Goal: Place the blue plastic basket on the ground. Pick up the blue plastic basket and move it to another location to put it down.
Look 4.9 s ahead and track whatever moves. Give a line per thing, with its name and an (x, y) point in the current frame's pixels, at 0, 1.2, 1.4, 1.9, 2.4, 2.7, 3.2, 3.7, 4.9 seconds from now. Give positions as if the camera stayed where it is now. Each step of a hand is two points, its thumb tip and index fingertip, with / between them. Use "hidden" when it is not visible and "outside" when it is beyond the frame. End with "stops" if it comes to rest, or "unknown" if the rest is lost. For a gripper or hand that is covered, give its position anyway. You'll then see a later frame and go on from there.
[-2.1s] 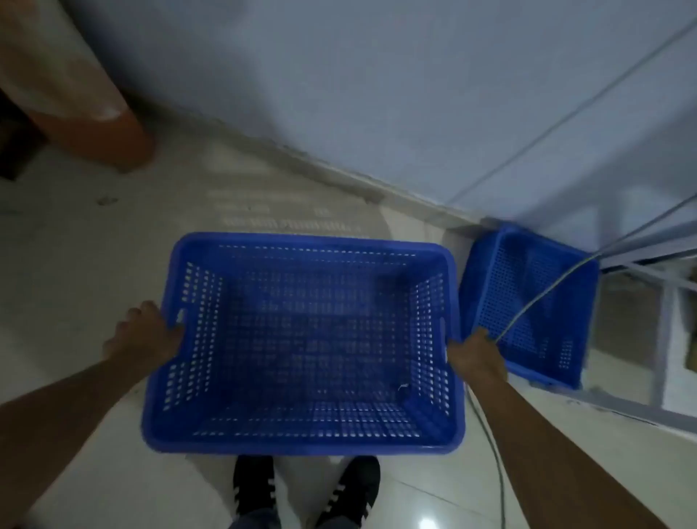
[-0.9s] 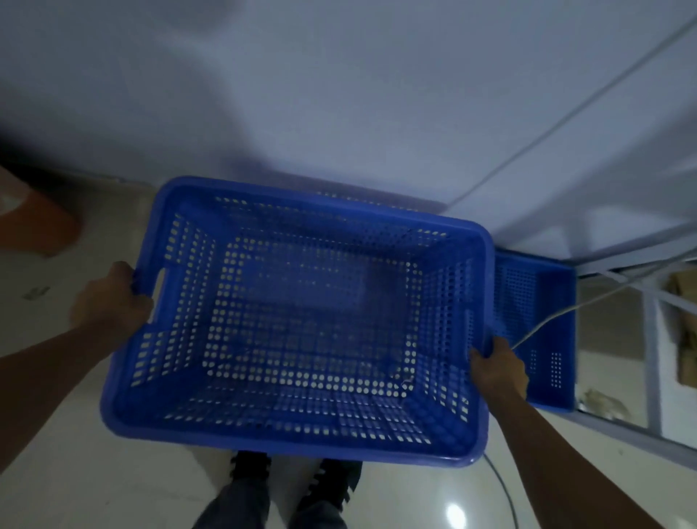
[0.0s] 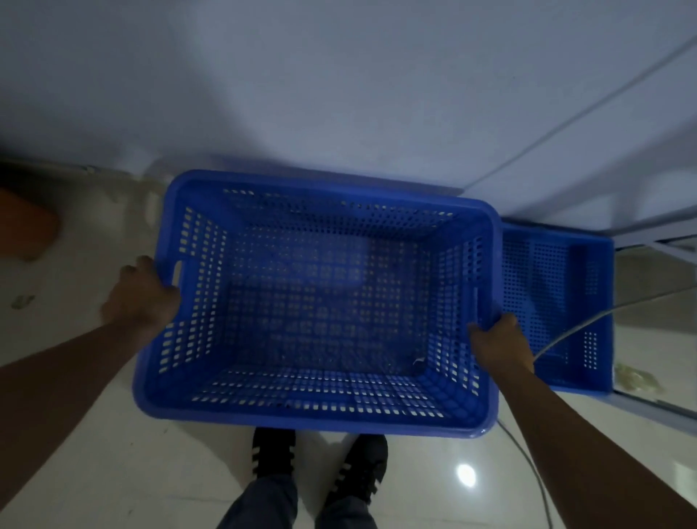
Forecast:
large blue plastic basket: (323, 305) (326, 277) (326, 277) (326, 277) (326, 277) (326, 277) hidden hidden hidden

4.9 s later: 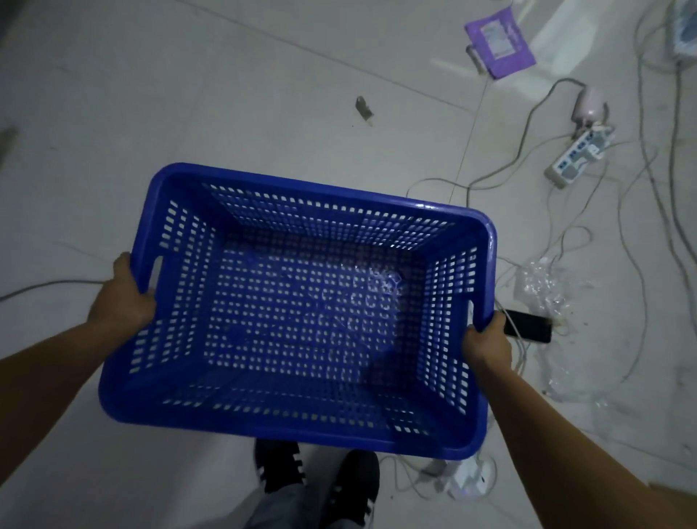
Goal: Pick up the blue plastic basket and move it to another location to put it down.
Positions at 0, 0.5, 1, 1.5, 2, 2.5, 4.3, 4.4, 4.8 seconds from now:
left hand: (157, 293)/(135, 259) (118, 279)/(85, 209) unknown
right hand: (474, 329)/(484, 320) (504, 324)/(510, 310) unknown

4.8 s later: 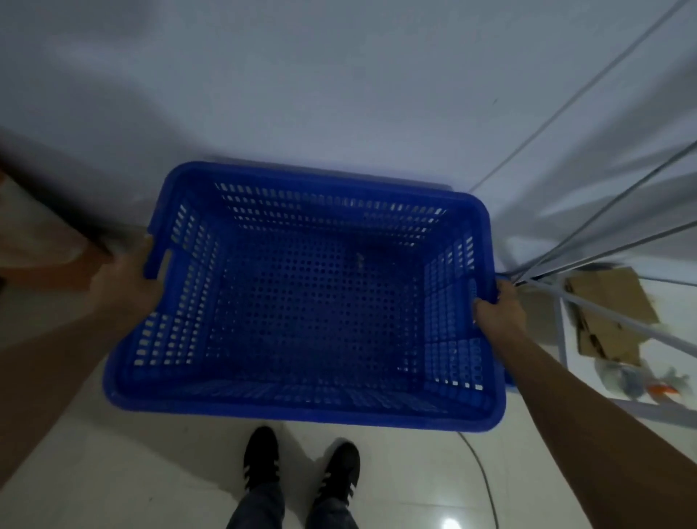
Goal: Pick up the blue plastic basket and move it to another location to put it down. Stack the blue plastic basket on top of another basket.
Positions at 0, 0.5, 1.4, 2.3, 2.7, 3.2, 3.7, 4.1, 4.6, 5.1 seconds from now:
left hand: (154, 278)/(149, 234) (148, 286)/(137, 236) (272, 373)/(258, 401) (297, 383)/(281, 411) (291, 392)/(278, 418) (299, 379)/(284, 405) (293, 384)/(282, 409) (294, 372)/(284, 396) (258, 377)/(242, 397) unknown
right hand: (477, 304)/(484, 288) (473, 309)/(482, 290) (325, 381)/(340, 385) (318, 396)/(331, 425) (322, 405)/(333, 430) (321, 395)/(330, 421) (321, 398)/(330, 409) (318, 386)/(328, 399) (317, 381)/(334, 385) unknown

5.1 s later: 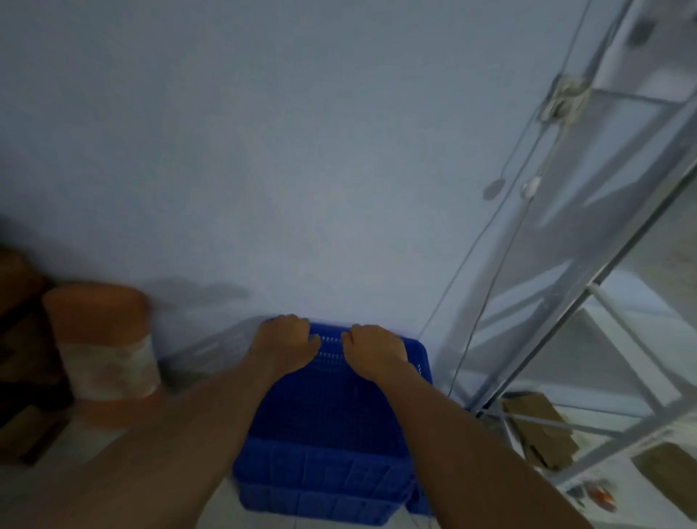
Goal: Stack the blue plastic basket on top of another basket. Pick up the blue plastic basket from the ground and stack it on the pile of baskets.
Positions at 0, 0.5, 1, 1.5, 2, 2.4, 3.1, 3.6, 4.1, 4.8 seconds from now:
left hand: (313, 333)/(297, 346) (96, 397)/(64, 395) unknown
right hand: (346, 331)/(357, 343) (201, 345)/(230, 344) unknown

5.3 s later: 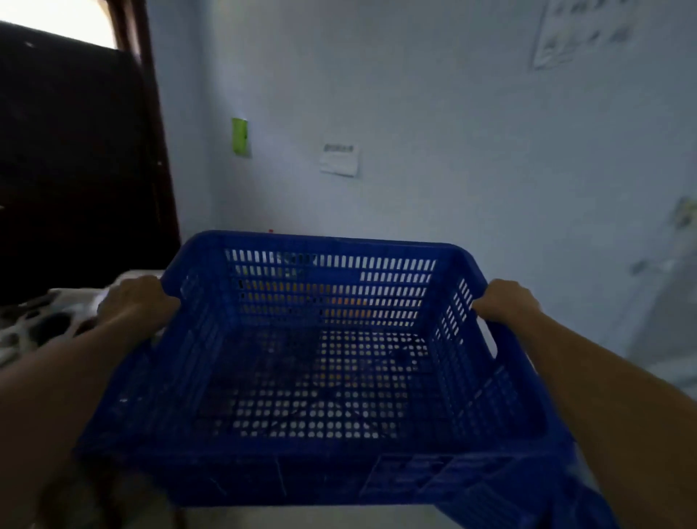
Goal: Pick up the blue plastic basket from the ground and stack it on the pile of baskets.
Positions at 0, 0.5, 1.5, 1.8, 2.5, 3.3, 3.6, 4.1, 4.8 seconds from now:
large blue plastic basket: (327, 365) (499, 344) (526, 323) (515, 326) (506, 326) (504, 333) (504, 335) (507, 329) (508, 324)
left hand: (168, 308)/(154, 313) (378, 278)/(368, 282) (455, 286)/(448, 288) (457, 293)/(457, 292) (455, 294)/(453, 292) (443, 308)/(438, 305) (445, 305)/(439, 302) (492, 342)/(482, 344) (495, 335)/(484, 354)
right hand: (480, 307)/(488, 308) (686, 335)/(692, 339) (634, 336)/(641, 340) (610, 348)/(618, 351) (598, 351)/(609, 353) (596, 354)/(605, 355) (598, 356)/(608, 357) (512, 349)/(518, 367) (512, 342)/(520, 359)

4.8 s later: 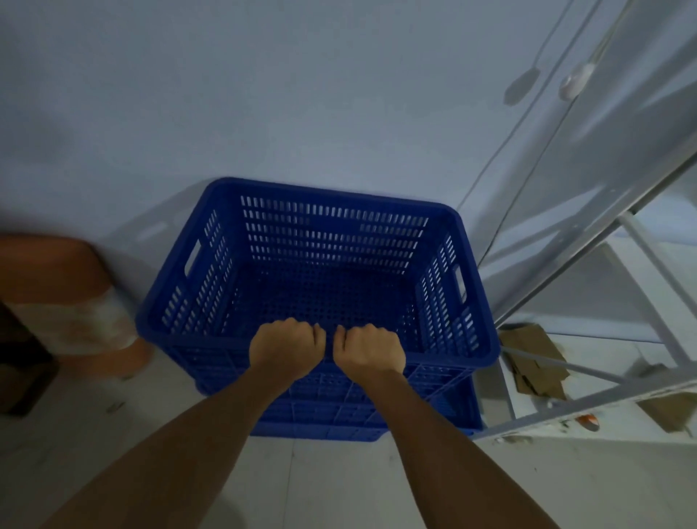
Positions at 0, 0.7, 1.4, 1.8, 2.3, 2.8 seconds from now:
left hand: (304, 319)/(293, 363) (295, 321)/(300, 347) (315, 331)/(308, 341) (320, 321)/(308, 333) (318, 330)/(304, 355) (322, 331)/(309, 341)
right hand: (338, 325)/(357, 361) (346, 325)/(358, 355) (344, 336)/(349, 361) (344, 331)/(347, 355) (349, 343)/(352, 364) (344, 327)/(349, 356)

